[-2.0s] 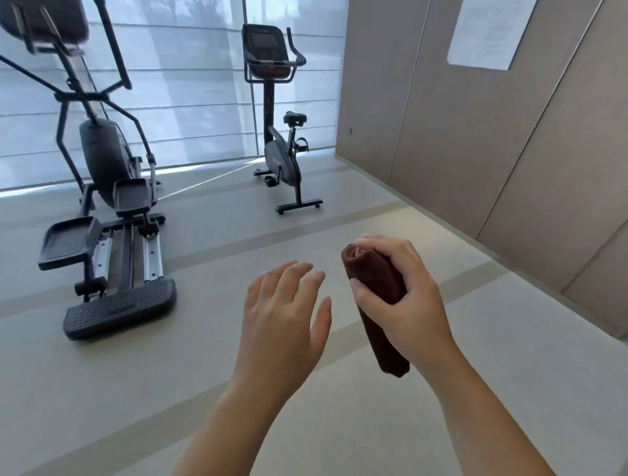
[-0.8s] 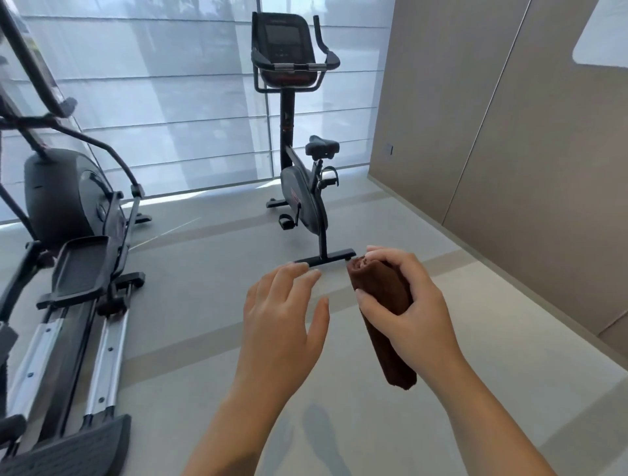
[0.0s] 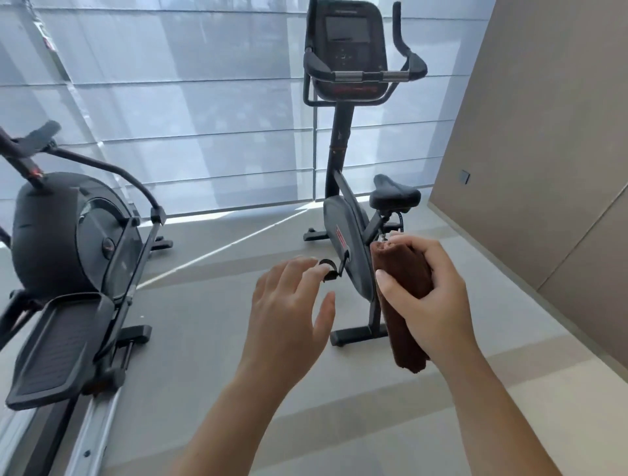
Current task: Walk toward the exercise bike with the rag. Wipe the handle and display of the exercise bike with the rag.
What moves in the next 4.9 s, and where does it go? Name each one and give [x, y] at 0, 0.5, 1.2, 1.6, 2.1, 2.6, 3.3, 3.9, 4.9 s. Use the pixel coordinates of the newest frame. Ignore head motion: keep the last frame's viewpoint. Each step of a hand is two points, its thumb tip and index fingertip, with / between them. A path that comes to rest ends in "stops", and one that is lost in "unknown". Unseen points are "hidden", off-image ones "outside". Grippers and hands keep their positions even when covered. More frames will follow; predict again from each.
folded brown rag: [402, 292] [342, 167] [304, 99] [315, 74] [318, 47] [310, 37] [319, 9] [313, 30] [307, 22]
left hand: [326, 292]/[320, 272] [305, 169]/[303, 166] [285, 100]/[286, 98] [299, 76]/[299, 75] [300, 51]/[302, 50] [294, 45]/[296, 41] [306, 30]/[309, 23] [308, 30]/[309, 18] [306, 28]/[308, 17]
right hand: [373, 271]/[390, 240] [326, 161]/[335, 145] [295, 95]/[300, 83] [308, 70]/[312, 61] [312, 43]/[312, 32] [305, 31]/[304, 21] [315, 1]/outside [310, 34]/[310, 20] [306, 24]/[308, 7]

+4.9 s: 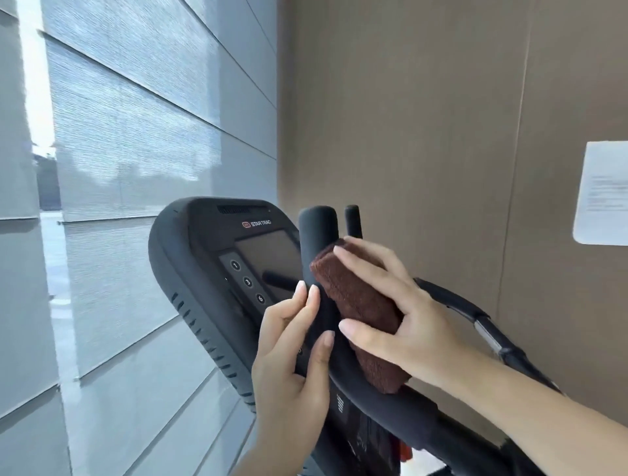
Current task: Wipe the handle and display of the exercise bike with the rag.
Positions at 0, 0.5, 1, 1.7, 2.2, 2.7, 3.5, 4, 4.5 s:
folded brown rag: [363, 312] [359, 307] [365, 253] [358, 252] [421, 365] [346, 238] [312, 264] [296, 273] [267, 275]
left hand: [329, 326]/[312, 281] [326, 330]/[316, 286] [327, 334]/[325, 286] [325, 332]/[329, 285] [320, 334]/[325, 290] [304, 336]/[301, 286] [243, 301]/[251, 282] [240, 303]/[243, 292] [231, 304]/[237, 297]
right hand: [335, 317]/[329, 246] [326, 318]/[323, 247] [342, 246]/[351, 195] [343, 238]/[346, 206] [394, 359]/[370, 342] [315, 224]/[326, 175] [281, 250]/[298, 200] [284, 265]/[291, 224] [264, 263]/[273, 219]

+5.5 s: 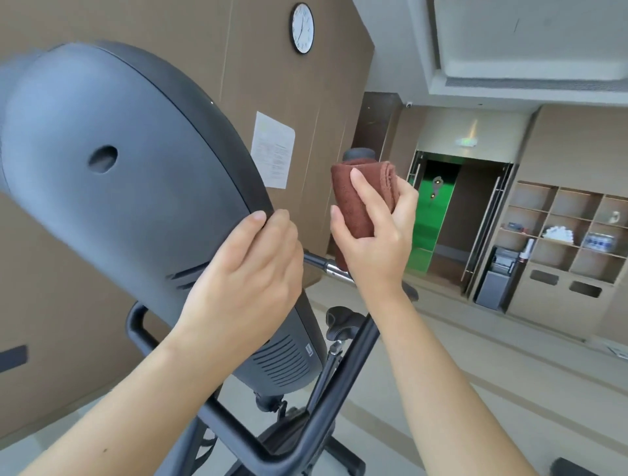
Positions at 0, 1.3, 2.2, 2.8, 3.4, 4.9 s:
folded brown rag: [359, 206] [404, 278] [418, 273] [411, 272] [416, 265] [395, 260]
left hand: [280, 259]/[268, 235] [386, 272]/[367, 239] [379, 272]/[371, 263] [394, 283]/[380, 277] [395, 283]/[380, 281] [399, 276]/[383, 277]
right hand: [335, 203]/[352, 172] [392, 278]/[386, 250] [406, 274]/[395, 258] [399, 276]/[395, 262] [402, 264]/[411, 251] [389, 268]/[388, 259]

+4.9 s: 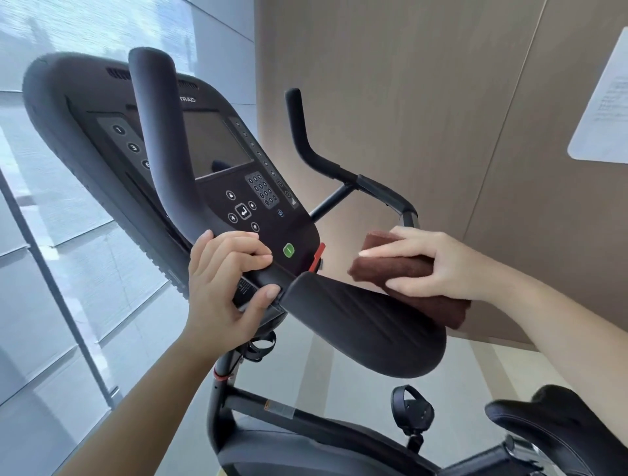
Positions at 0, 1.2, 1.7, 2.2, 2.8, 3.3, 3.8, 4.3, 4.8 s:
folded brown rag: [410, 275] [354, 309] [362, 323] [334, 325] [307, 303] [373, 343] [436, 347] [456, 312] [436, 320]
left hand: [274, 269]/[265, 259] [275, 272]/[266, 260] [276, 275]/[270, 263] [273, 272]/[270, 260] [272, 272]/[271, 260] [272, 280]/[270, 260] [349, 328]/[341, 307] [351, 323]/[339, 301] [354, 323]/[338, 303]
right hand: [385, 283]/[352, 254] [329, 304]/[314, 262] [348, 286]/[380, 251] [322, 302]/[345, 277] [294, 286]/[316, 256] [356, 322]/[380, 284] [420, 334]/[427, 291] [434, 300]/[434, 261] [415, 339]/[390, 294]

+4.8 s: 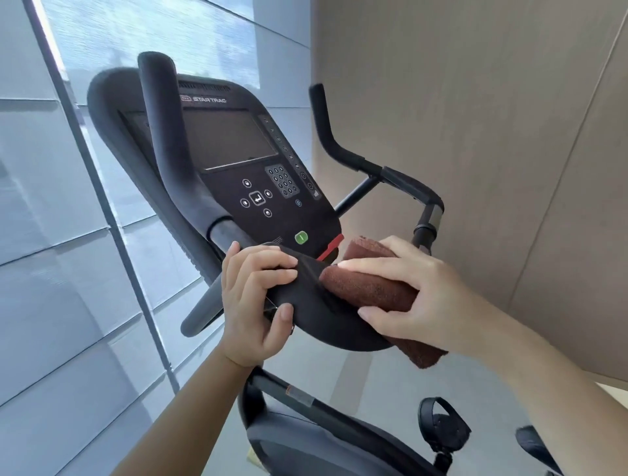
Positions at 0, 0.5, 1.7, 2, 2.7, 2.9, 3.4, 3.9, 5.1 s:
folded brown rag: [381, 292] [350, 262] [420, 256] [414, 269] [437, 244] [438, 265] [438, 269] [439, 247] [426, 235]
left hand: [289, 283]/[291, 269] [290, 302]/[291, 278] [387, 302]/[372, 297] [394, 301]/[372, 298] [391, 302]/[378, 297] [387, 301]/[379, 299] [388, 301]/[374, 300] [397, 301]/[380, 300] [431, 250]/[418, 252]
right hand: [358, 309]/[334, 262] [318, 282]/[297, 238] [409, 258]/[397, 234] [406, 268]/[382, 253] [429, 236]/[415, 222] [425, 260]/[427, 238] [433, 263]/[443, 246] [433, 242]/[428, 225] [422, 233]/[405, 222]

